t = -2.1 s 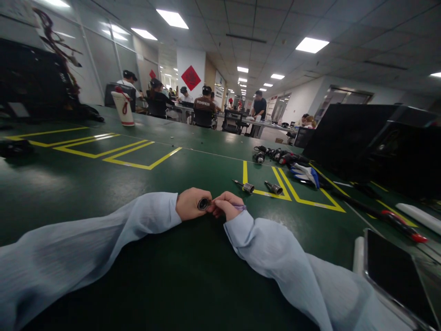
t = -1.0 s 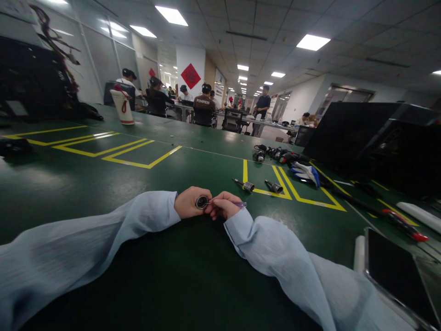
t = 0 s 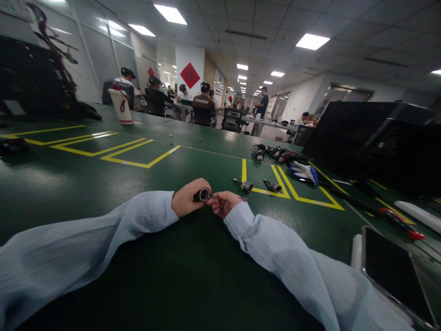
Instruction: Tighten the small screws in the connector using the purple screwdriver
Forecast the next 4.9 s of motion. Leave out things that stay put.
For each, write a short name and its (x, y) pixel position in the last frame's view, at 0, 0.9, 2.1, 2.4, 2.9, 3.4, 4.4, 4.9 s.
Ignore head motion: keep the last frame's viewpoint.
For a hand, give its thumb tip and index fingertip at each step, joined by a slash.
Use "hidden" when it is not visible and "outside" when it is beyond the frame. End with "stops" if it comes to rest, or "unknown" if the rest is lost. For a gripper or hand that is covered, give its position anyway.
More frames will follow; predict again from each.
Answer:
round metal connector: (203, 195) (198, 189) (198, 194) (196, 191) (196, 193) (196, 193) (198, 190) (195, 190)
purple screwdriver: (228, 203) (230, 197) (220, 199) (225, 194) (225, 195) (223, 197) (220, 194) (226, 193)
left hand: (209, 201)/(210, 197) (204, 195)/(205, 190) (204, 196)/(202, 197) (203, 194)/(201, 195) (202, 194)/(201, 195) (203, 194)/(200, 197) (203, 193)/(201, 194) (203, 191)/(200, 191)

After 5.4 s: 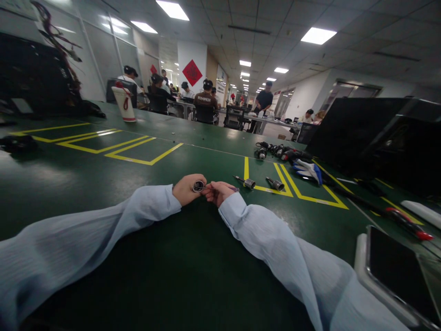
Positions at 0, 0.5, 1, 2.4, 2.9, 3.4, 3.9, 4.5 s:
round metal connector: (198, 187) (196, 183) (197, 183) (199, 208) (201, 226) (203, 226) (198, 228) (196, 222)
purple screwdriver: (227, 189) (226, 189) (227, 190) (230, 212) (224, 244) (225, 230) (238, 210) (235, 213)
left hand: (205, 190)/(203, 190) (206, 187)/(202, 186) (201, 187)/(203, 186) (202, 216)/(208, 206) (205, 235)/(213, 226) (200, 233)/(213, 228) (193, 227)/(206, 233) (190, 223)/(207, 226)
right hand: (207, 179)/(207, 187) (210, 181)/(210, 187) (211, 182)/(210, 188) (217, 208)/(215, 209) (213, 230)/(210, 235) (213, 225)/(214, 224) (224, 203)/(222, 216) (221, 209)/(222, 225)

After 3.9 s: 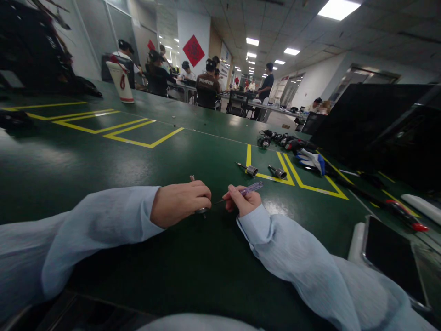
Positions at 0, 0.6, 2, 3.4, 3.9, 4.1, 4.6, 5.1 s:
round metal connector: (200, 209) (198, 203) (204, 186) (201, 188) stops
purple screwdriver: (242, 192) (238, 195) (243, 191) (228, 205) (241, 189) (233, 192) (229, 196) (227, 198)
left hand: (195, 207)/(208, 213) (192, 203)/(208, 207) (202, 194)/(210, 181) (205, 188)/(212, 185) (203, 186)/(210, 183) stops
right hand: (228, 184)/(225, 198) (224, 191)/(224, 206) (233, 183)/(229, 194) (213, 196)/(204, 200) (225, 182)/(223, 196) (218, 187)/(219, 200) (211, 195)/(213, 207) (210, 198)/(211, 212)

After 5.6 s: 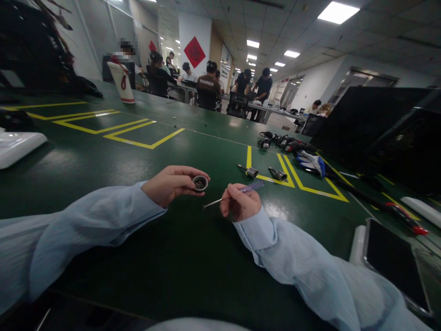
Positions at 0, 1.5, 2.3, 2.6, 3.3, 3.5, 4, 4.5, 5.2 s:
round metal connector: (200, 183) (201, 190) stops
purple screwdriver: (238, 192) (231, 204) (239, 196) (237, 200) (236, 199) (237, 192) (234, 206) (222, 222) (223, 229)
left hand: (199, 187)/(209, 179) (203, 192)/(212, 185) (206, 206)/(214, 188) (208, 206)/(213, 190) (206, 201)/(211, 189) (208, 201)/(210, 187) (205, 194)/(212, 182) (204, 193)/(215, 183) (203, 193)/(217, 184)
right hand: (227, 184)/(223, 197) (213, 197)/(207, 204) (221, 188)/(216, 195) (218, 194)/(214, 203) (215, 193)/(210, 202) (223, 186)/(217, 191) (214, 197)/(207, 204) (206, 212)/(199, 212) (211, 217)/(206, 217)

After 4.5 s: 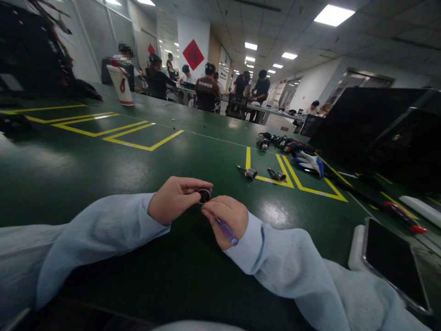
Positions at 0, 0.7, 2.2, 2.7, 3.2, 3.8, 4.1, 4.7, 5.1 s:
purple screwdriver: (223, 226) (224, 233) (238, 203) (235, 206) (231, 213) (239, 200) (239, 203) (220, 236) (225, 232)
left hand: (205, 197)/(215, 187) (204, 197)/(218, 188) (209, 197)/(213, 185) (209, 197)/(213, 189) (208, 199)/(214, 189) (211, 204)/(215, 188) (211, 199)/(213, 187) (207, 198)/(213, 190) (207, 198)/(214, 190)
right hand: (207, 216)/(200, 216) (212, 221)/(207, 221) (217, 201)/(223, 203) (216, 202)/(219, 206) (216, 209)/(215, 215) (218, 200)/(226, 201) (217, 200)/(224, 202) (209, 220)/(209, 230) (211, 221)/(210, 228)

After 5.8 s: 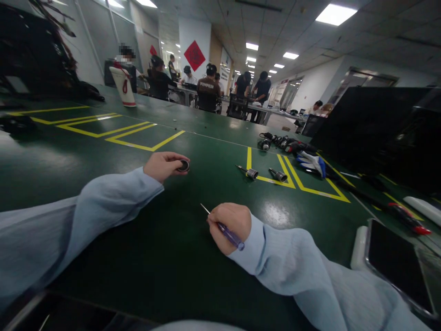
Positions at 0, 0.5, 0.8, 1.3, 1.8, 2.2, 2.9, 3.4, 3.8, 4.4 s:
round metal connector: (183, 165) (159, 149) (155, 144) (152, 137) (157, 139) (199, 159) (211, 176) (211, 176) (210, 175) (212, 179)
purple screwdriver: (224, 230) (221, 230) (220, 228) (216, 229) (216, 225) (243, 184) (240, 189) (238, 183) (238, 183) (237, 190)
left hand: (188, 164)/(191, 161) (166, 144)/(164, 145) (161, 141)/(158, 140) (158, 139)/(155, 135) (162, 141)/(160, 136) (201, 165)/(201, 154) (221, 185)/(215, 182) (221, 183)/(216, 180) (221, 183)/(216, 181) (219, 184)/(215, 185)
right hand: (212, 223)/(210, 230) (211, 226)/(211, 232) (210, 225)/(209, 229) (204, 225)/(198, 225) (205, 223)/(198, 223) (240, 172)/(231, 182) (226, 183)/(223, 185) (226, 177)/(224, 179) (224, 178)/(222, 180) (224, 179)/(220, 184)

